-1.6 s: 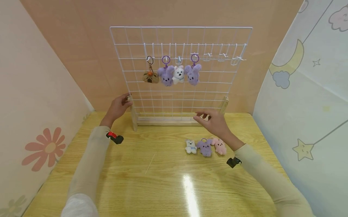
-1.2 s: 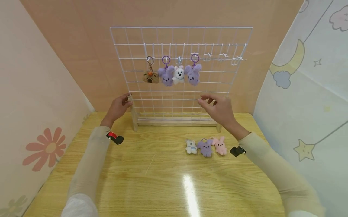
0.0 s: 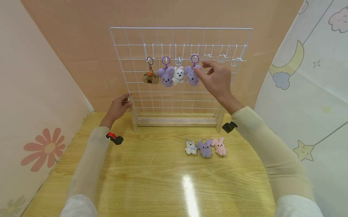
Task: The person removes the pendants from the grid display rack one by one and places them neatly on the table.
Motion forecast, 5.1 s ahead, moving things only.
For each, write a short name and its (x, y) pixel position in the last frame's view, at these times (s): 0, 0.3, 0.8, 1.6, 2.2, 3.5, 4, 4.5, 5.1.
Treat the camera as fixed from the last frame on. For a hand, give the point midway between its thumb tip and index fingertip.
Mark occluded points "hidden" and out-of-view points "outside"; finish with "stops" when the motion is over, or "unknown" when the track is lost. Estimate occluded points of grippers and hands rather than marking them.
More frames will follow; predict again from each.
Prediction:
purple plush bunny pendant: (192, 76) (192, 76) (192, 76) (194, 76) (195, 76) (188, 97) (185, 107) (184, 117) (182, 128)
right hand: (201, 64) (199, 63) (200, 59) (201, 58) (202, 58) (196, 82) (192, 93) (189, 105) (187, 119)

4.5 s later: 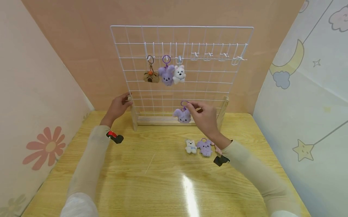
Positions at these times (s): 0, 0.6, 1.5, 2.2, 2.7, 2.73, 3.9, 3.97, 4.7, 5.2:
purple plush bunny pendant: (184, 116) (182, 127) (178, 141) (176, 151) (176, 153) (176, 153) (178, 148) (178, 148) (179, 147) (180, 146)
right hand: (189, 104) (187, 118) (183, 135) (181, 145) (181, 146) (181, 145) (183, 137) stops

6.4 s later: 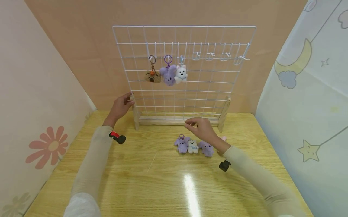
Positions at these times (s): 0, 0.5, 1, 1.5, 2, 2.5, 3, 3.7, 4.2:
right hand: (187, 125) (189, 105) (190, 87) (189, 69) (187, 60) (185, 57) stops

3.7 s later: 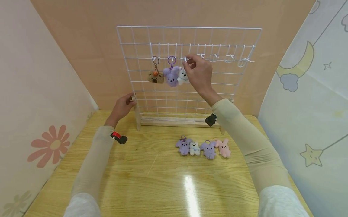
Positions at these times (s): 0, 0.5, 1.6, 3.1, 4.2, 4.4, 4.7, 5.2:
white plush bear pendant: (183, 75) (183, 76) (181, 90) (175, 125) (173, 143) (173, 147) (171, 152) (170, 152)
right hand: (187, 58) (188, 59) (185, 73) (178, 115) (176, 135) (175, 139) (173, 144) (173, 144)

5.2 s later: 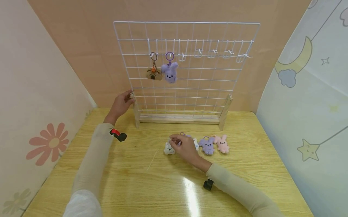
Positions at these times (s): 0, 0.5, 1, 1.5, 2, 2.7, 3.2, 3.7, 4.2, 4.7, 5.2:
right hand: (171, 141) (172, 136) (172, 134) (172, 134) (173, 134) (174, 119) (176, 97) (179, 79) (178, 64) (175, 60) (174, 57)

